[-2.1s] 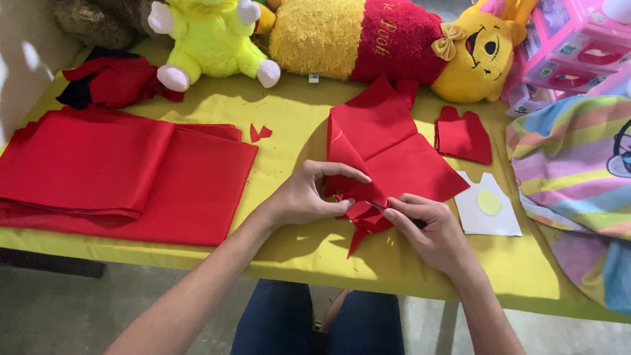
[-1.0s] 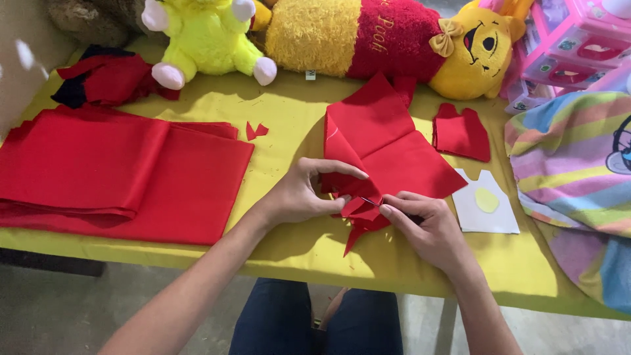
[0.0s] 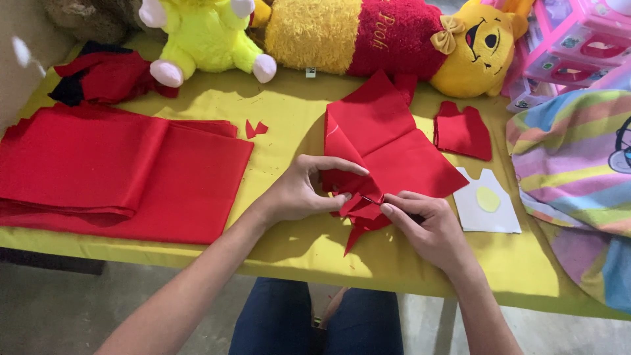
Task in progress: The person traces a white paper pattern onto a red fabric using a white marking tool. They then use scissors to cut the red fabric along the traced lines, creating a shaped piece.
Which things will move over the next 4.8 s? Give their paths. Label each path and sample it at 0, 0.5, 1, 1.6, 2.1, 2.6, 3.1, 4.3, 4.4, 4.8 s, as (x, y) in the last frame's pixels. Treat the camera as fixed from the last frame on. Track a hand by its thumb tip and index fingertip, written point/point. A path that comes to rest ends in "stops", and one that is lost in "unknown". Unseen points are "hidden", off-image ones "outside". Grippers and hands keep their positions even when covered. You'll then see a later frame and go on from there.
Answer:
right hand: (385, 211)/(370, 201) (388, 210)/(371, 202) (381, 204)/(371, 213) (374, 202)/(388, 229) (379, 201)/(392, 229) (377, 203)/(383, 226) (375, 204)/(379, 224) (373, 202)/(391, 229) (373, 201)/(391, 227) (371, 201)/(397, 228)

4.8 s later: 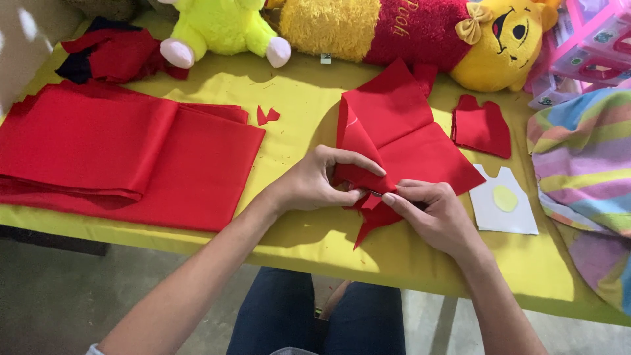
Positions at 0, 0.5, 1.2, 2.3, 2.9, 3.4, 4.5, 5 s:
left hand: (361, 197)/(380, 172) (362, 197)/(382, 173) (361, 196)/(383, 172) (348, 170)/(366, 167) (358, 182)/(369, 173) (357, 186)/(368, 176) (356, 188)/(367, 176) (353, 184)/(364, 172)
right hand: (385, 197)/(410, 225) (384, 196)/(412, 226) (384, 195)/(406, 225) (388, 191)/(399, 221) (382, 200)/(406, 231) (387, 205)/(381, 200) (389, 206)/(402, 234) (386, 200)/(413, 230)

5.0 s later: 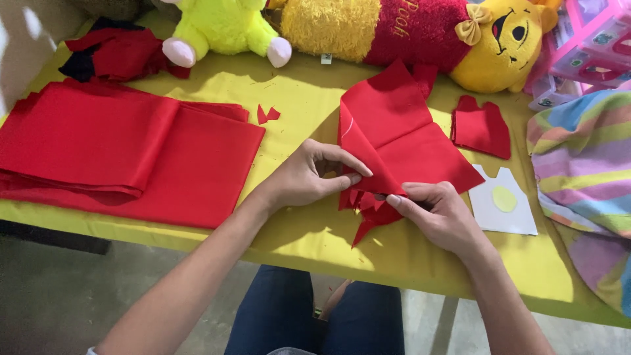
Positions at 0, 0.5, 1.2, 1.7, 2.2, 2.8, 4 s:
green-handled thread snips: (402, 201) (398, 202) (399, 204) (397, 203) (398, 204) (400, 200) (409, 172)
left hand: (353, 185)/(364, 173) (356, 187)/(366, 175) (355, 189)/(368, 177) (357, 188)/(369, 176) (357, 189)/(368, 176) (351, 168)/(366, 157) (358, 161)/(379, 133)
right hand: (386, 200)/(413, 231) (387, 203)/(377, 203) (388, 204)/(378, 202) (382, 204)/(411, 233) (386, 204)/(378, 202) (392, 202)/(386, 204) (402, 172)/(392, 179)

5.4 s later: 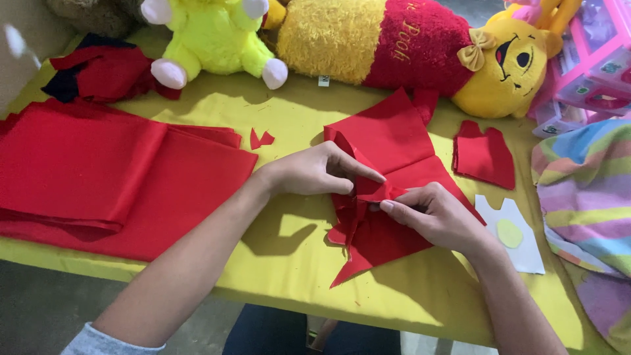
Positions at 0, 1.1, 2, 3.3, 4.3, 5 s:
red fabric with white traced outline: (389, 177) (388, 177) (382, 181) (387, 172) (376, 178) (368, 166)
green-handled thread snips: (396, 207) (393, 204) (407, 181) (433, 199) (447, 179) (414, 202)
left hand: (344, 188)/(376, 175) (341, 186)/(375, 173) (354, 175)/(371, 130) (370, 191)/(349, 119) (368, 191)/(344, 137) (361, 186)/(359, 173)
right hand: (388, 211)/(411, 236) (384, 211)/(387, 233) (402, 190)/(390, 168) (399, 198)/(426, 214) (401, 185)/(432, 205) (404, 182)/(400, 193)

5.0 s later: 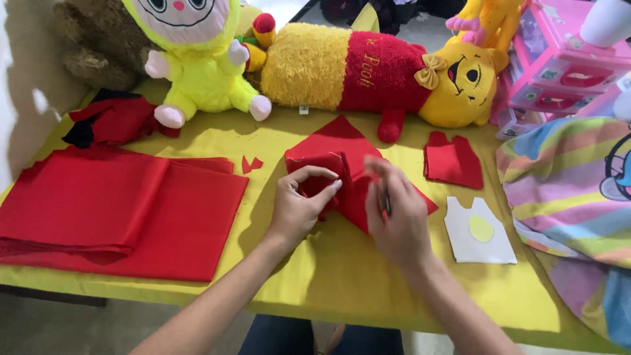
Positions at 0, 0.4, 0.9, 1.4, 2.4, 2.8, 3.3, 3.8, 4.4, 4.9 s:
green-handled thread snips: (385, 198) (373, 198) (360, 195) (360, 197) (361, 194) stops
left hand: (343, 191)/(340, 179) (342, 186)/(334, 175) (339, 178)/(323, 163) (348, 184)/(329, 167) (348, 185)/(332, 167) (348, 185)/(331, 168) (350, 186)/(333, 168) (353, 190)/(338, 171) (356, 194)/(342, 173) (357, 196)/(343, 177)
right hand: (375, 182)/(373, 192) (358, 198)/(370, 214) (362, 206)/(355, 195) (364, 202)/(351, 207) (365, 200)/(355, 192) (365, 199)/(356, 191) (366, 199)/(356, 192) (366, 199)/(355, 191) (368, 197)/(354, 196) (366, 197)/(353, 201)

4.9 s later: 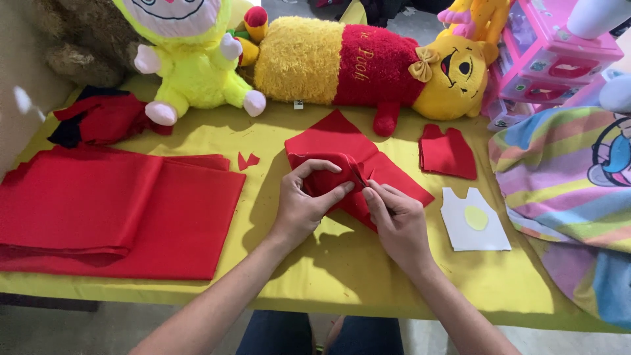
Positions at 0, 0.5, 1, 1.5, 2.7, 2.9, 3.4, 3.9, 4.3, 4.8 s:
red fabric with white traced outline: (351, 168) (352, 171) (350, 169) (351, 169) (330, 182) (340, 183) (344, 180) (355, 171) (346, 161) (312, 155)
green-handled thread snips: (365, 183) (368, 183) (363, 185) (386, 196) (390, 163) (402, 167) (415, 154) (423, 147) (426, 156) (364, 171)
left hand: (356, 189)/(342, 170) (357, 183)/(335, 141) (346, 169)/(326, 144) (338, 163)/(308, 132) (334, 186)/(317, 176) (327, 176)/(290, 164) (311, 172)/(312, 189) (364, 194)/(390, 169) (376, 188)/(376, 179) (346, 164)/(332, 159)
right hand: (366, 190)/(353, 195) (370, 189)/(356, 190) (363, 191)/(354, 188) (366, 196)/(367, 209) (360, 180)/(382, 185) (374, 187)/(398, 189) (370, 158)/(399, 176) (376, 147)/(408, 166) (402, 154)/(397, 152) (370, 178)/(359, 195)

